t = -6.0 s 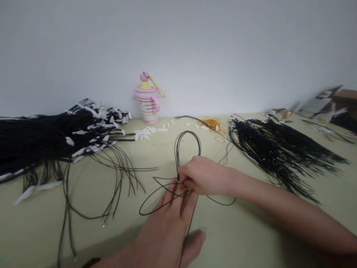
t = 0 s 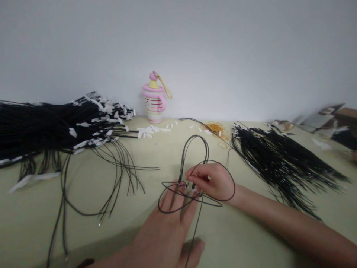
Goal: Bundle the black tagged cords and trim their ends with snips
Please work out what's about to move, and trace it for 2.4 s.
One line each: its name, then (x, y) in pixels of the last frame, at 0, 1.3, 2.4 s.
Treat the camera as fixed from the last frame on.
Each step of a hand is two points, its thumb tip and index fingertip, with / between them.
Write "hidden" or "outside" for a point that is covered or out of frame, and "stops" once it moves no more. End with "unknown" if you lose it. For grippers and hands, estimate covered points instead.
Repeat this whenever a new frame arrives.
left hand: (199, 243)/(200, 194) (199, 231)/(200, 201) (199, 228)/(201, 203)

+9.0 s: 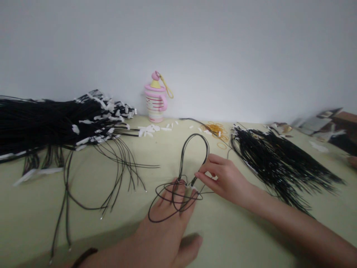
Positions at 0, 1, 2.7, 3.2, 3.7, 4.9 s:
black cord bundle with white connectors: (184, 185) (183, 184) (183, 183) (186, 172) hidden (184, 185)
right hand: (198, 174)/(201, 177) (192, 184)/(193, 187) (204, 174)/(209, 179) (143, 218)/(144, 203) (206, 202)/(196, 169) (210, 165)/(206, 165)

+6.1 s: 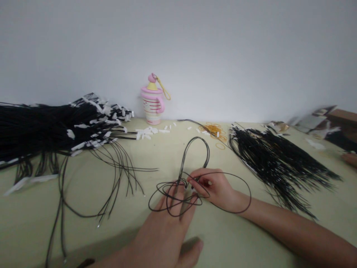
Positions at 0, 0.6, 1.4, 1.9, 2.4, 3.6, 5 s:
left hand: (197, 241)/(197, 198) (198, 239)/(199, 203) (192, 226)/(194, 204) (194, 228)/(195, 205) unknown

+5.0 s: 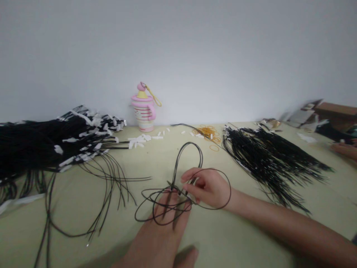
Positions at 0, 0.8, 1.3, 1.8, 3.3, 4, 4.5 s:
black cord bundle with white connectors: (177, 193) (178, 200) (178, 206) (192, 212) (163, 229) (170, 231) (173, 233)

